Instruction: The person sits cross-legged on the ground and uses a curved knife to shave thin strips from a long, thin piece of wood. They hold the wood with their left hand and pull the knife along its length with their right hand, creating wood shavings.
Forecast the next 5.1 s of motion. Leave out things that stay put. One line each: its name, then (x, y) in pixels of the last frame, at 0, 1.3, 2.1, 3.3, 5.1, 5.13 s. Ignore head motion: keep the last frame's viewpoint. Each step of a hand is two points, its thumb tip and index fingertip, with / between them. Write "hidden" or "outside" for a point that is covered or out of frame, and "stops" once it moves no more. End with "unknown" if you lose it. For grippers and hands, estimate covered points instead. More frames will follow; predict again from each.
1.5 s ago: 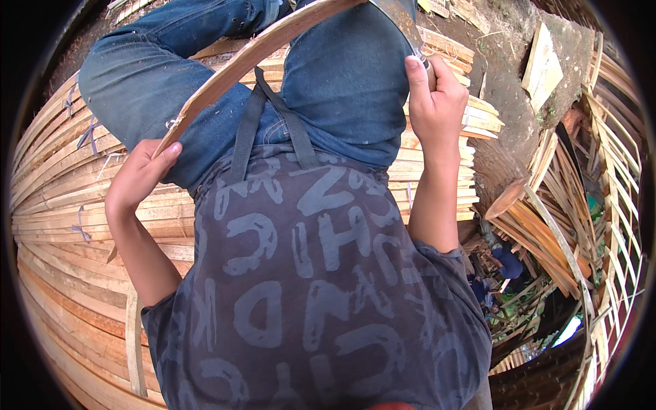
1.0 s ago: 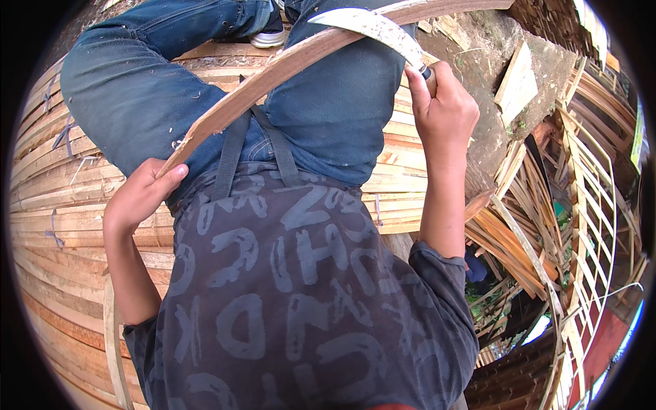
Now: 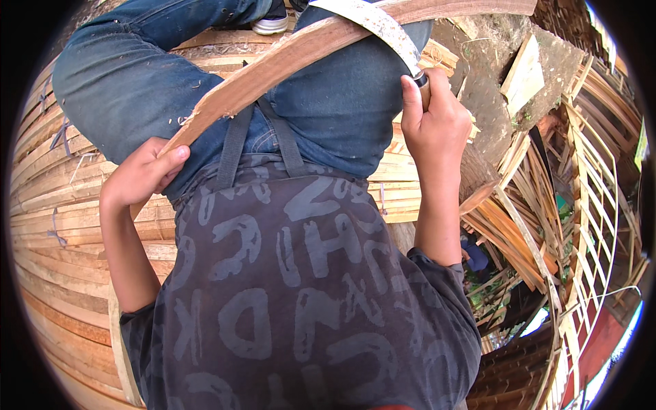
long thin wooden strip: (277, 66) (287, 72) (286, 69) (288, 69) (285, 78) (286, 78)
curved knife with wooden handle: (405, 49) (405, 70) (480, 67) (493, 65) (410, 81) (410, 82)
left hand: (186, 145)/(162, 176) (184, 152)/(166, 167) (193, 144)/(176, 158) (196, 141)/(179, 154) (220, 142)/(184, 152) (220, 142)/(184, 151)
right hand: (399, 78)/(422, 88) (402, 105)/(416, 102) (471, 96)/(481, 98) (477, 92)/(484, 106) (406, 109)/(433, 116) (407, 109)/(433, 116)

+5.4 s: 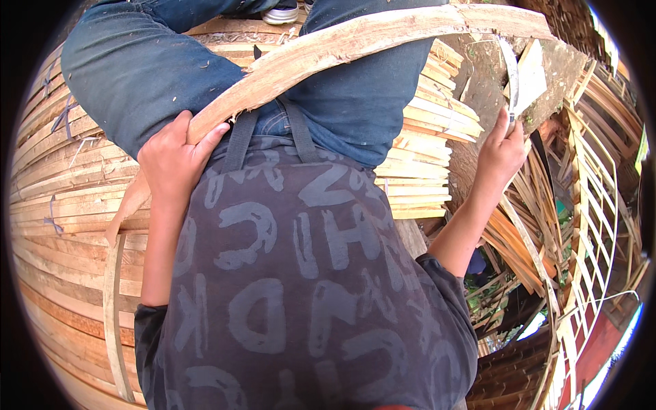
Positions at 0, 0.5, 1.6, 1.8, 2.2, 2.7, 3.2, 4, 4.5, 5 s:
long thin wooden strip: (292, 61) (296, 60) (292, 59) (264, 46) (230, 47) (225, 46) (165, 67) (177, 66) (172, 66) (172, 64)
curved knife with wooden handle: (514, 84) (414, 72) (481, 78) (463, 54) (472, 3) outside outside outside (500, 10) (264, 5)
left hand: (226, 124)/(187, 132) (222, 122)/(187, 132) (192, 131)/(148, 146) (168, 123)/(128, 140) (137, 142)/(114, 151) (114, 167)/(107, 180) (122, 143)/(111, 175) (151, 109)/(126, 149) stops
right hand: (503, 112)/(502, 129) (416, 103)/(433, 118) (461, 86)/(453, 102) (443, 71)/(441, 85) (459, 13)/(441, 5) outside (379, 17)/(365, 21) (318, 19)/(333, 6) (481, 28)/(497, 33) (279, 28)/(292, 4)

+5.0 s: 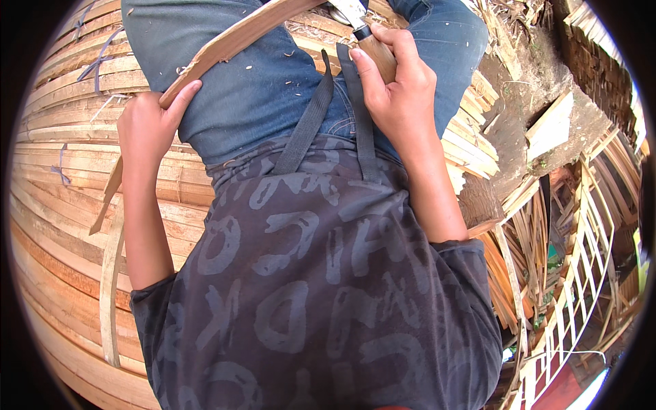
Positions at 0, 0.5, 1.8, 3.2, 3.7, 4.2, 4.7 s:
curved knife with wooden handle: (356, 20) (407, 25) (443, 12) (394, 12) (405, 10) (401, 12) (422, 8)
right hand: (364, 50)/(385, 30) (410, 58)/(427, 43) (433, 36)/(446, 28) (398, 35)/(416, 25) (407, 34)/(420, 18) (402, 38)/(416, 21) (421, 30)/(434, 16)

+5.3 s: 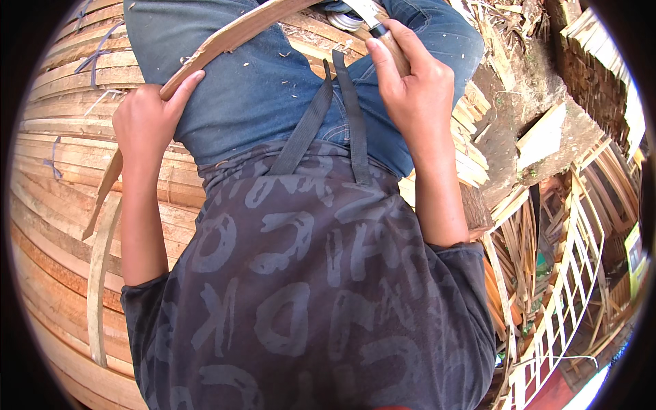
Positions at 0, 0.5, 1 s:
curved knife with wooden handle: (371, 20) (429, 21) (447, 28)
right hand: (372, 43)/(388, 27) (421, 39)/(438, 31) (442, 43)/(455, 38)

